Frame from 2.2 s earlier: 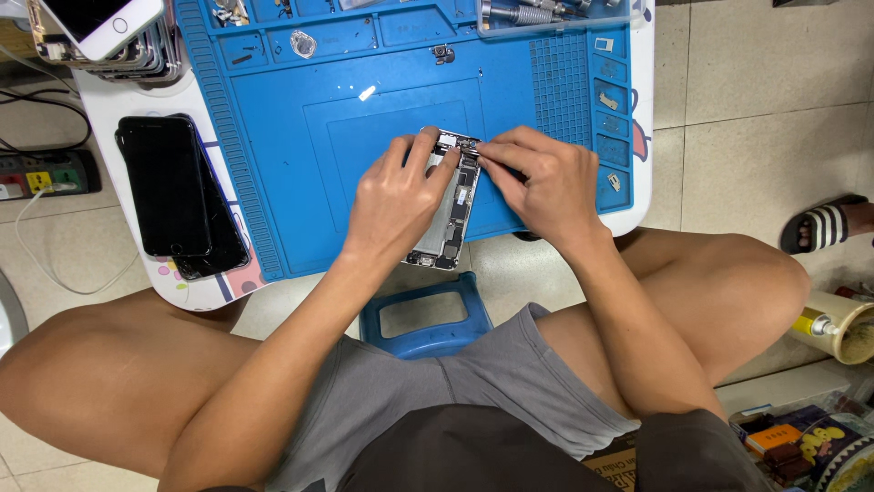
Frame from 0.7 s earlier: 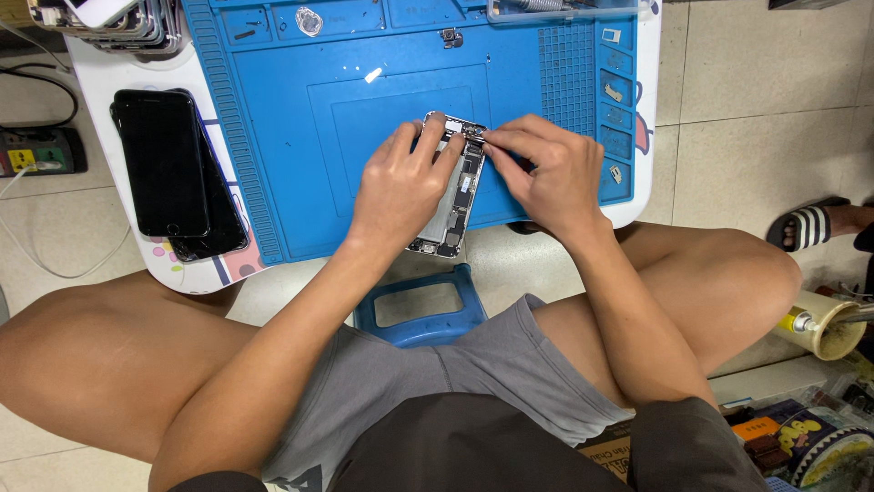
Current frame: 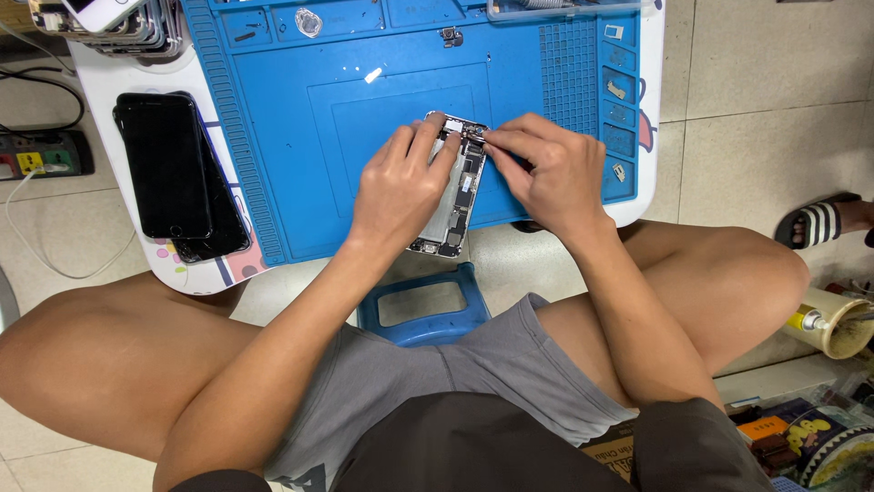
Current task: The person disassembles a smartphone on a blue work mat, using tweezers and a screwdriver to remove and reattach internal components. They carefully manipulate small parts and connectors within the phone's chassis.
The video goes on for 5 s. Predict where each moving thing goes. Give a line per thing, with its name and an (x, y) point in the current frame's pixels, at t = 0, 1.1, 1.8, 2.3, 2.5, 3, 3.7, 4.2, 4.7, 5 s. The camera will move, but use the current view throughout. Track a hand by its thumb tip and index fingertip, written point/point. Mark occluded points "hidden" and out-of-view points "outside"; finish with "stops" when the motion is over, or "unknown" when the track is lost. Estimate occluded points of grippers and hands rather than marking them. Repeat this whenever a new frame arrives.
curved metal tweezers: (515, 156) (514, 156) (515, 155) (515, 156) (515, 157) (495, 151) (504, 153) (544, 113) (543, 102) (557, 125)
right hand: (492, 139)/(484, 140) (493, 139)/(484, 142) (492, 139)/(484, 140) (492, 139)/(486, 141) (491, 140)/(484, 142) (487, 141)/(484, 143) (488, 137)/(483, 138) (538, 110)/(526, 98) (553, 103)/(550, 68) (545, 120)/(543, 118)

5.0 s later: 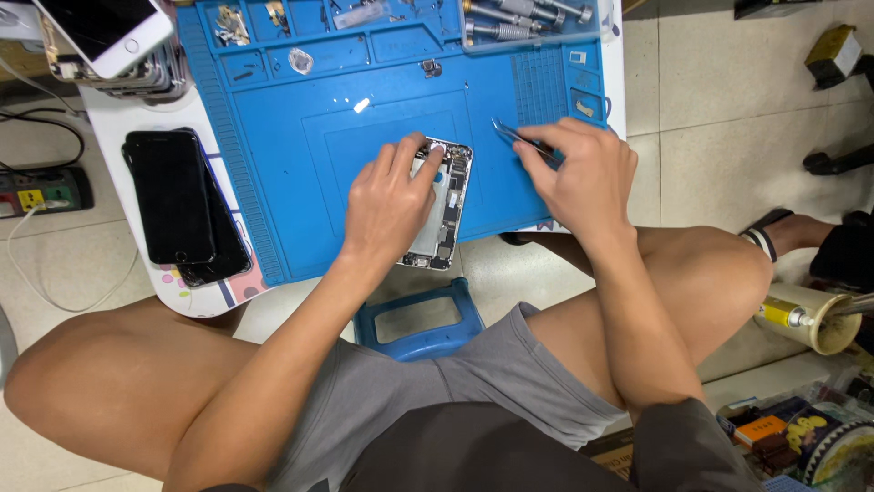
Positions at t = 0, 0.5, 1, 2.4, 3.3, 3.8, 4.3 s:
opened smartphone chassis: (434, 204) (433, 202) (428, 216) (421, 221) stops
curved metal tweezers: (531, 144) (528, 137) (544, 140) (470, 168) stops
left hand: (421, 170)/(437, 156) (425, 175)/(435, 162) (420, 177)/(416, 156) (409, 165)/(406, 157) stops
right hand: (520, 140)/(519, 138) (511, 137)/(503, 125) (516, 140)/(508, 140) (440, 168)/(438, 175) stops

